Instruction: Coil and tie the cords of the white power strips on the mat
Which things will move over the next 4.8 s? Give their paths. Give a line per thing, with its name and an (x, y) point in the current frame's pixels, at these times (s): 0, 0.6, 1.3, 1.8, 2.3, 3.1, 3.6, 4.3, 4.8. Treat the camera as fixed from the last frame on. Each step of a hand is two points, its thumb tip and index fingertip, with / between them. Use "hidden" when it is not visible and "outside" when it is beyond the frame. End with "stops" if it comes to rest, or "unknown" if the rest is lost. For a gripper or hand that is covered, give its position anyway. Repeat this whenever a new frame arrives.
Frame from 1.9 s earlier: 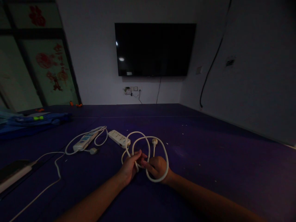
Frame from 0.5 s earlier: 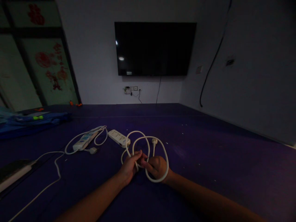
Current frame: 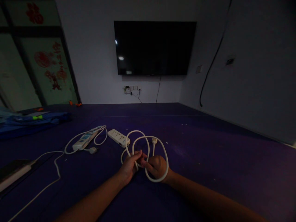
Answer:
white power strip cord: (142, 151) (142, 151) (143, 151) (143, 151) (142, 148) (143, 144) (146, 143) (138, 145) (140, 148)
left hand: (143, 151)/(145, 157) (144, 151)/(145, 157) (143, 151)/(145, 157) (143, 151)/(145, 157) (135, 145)/(143, 155) (137, 147)/(137, 156) (133, 144)/(134, 153) (127, 140)/(131, 149) (131, 143)/(136, 153)
right hand: (143, 162)/(147, 172) (143, 162)/(148, 172) (142, 162)/(149, 172) (143, 162)/(149, 172) (147, 157)/(148, 167) (159, 144)/(158, 149) (169, 140)/(166, 143) (152, 157)/(154, 138) (153, 155)/(156, 139)

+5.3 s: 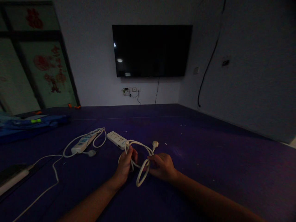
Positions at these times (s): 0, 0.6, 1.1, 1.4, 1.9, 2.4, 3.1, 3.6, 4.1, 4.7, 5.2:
left hand: (132, 146)/(137, 156) (137, 150)/(140, 156) (143, 156)/(145, 159) (148, 170)/(147, 153) (151, 184)/(149, 152) (151, 172)/(148, 155) (142, 161)/(142, 164) (140, 160)/(141, 160) (143, 160)/(143, 160) (136, 153)/(136, 153) (133, 152)/(133, 141)
right hand: (147, 168)/(146, 160) (145, 171)/(145, 164) (144, 172)/(145, 162) (145, 169)/(146, 161) (145, 168)/(145, 160) (146, 167)/(145, 163) (147, 156)/(149, 140) (148, 151)/(146, 150) (152, 148)/(156, 160) (151, 148)/(154, 156) (150, 152)/(148, 152)

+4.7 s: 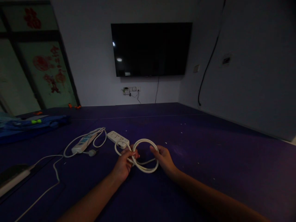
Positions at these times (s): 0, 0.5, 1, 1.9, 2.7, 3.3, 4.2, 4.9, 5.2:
white power strip cord: (139, 155) (137, 155) (137, 154) (141, 157) (140, 162) (141, 163) (142, 163) (145, 160) (144, 162)
left hand: (136, 152)/(136, 152) (133, 152)/(133, 140) (132, 147)/(127, 142) (130, 147)/(127, 138) (138, 149)/(142, 147) (141, 152)/(149, 159) (139, 150)/(139, 142) (137, 148)/(140, 148) (140, 151)/(142, 150)
right hand: (151, 147)/(154, 155) (150, 152)/(148, 151) (152, 150)/(148, 148) (149, 153)/(145, 150) (149, 154)/(145, 147) (150, 160)/(142, 149) (148, 157)/(144, 152) (161, 144)/(158, 145) (158, 144)/(155, 145)

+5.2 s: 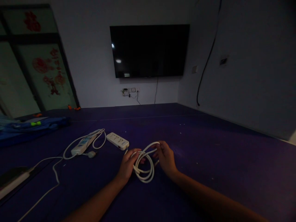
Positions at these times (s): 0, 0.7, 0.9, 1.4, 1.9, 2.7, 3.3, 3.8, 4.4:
right hand: (157, 144)/(154, 145) (146, 153)/(145, 159) stops

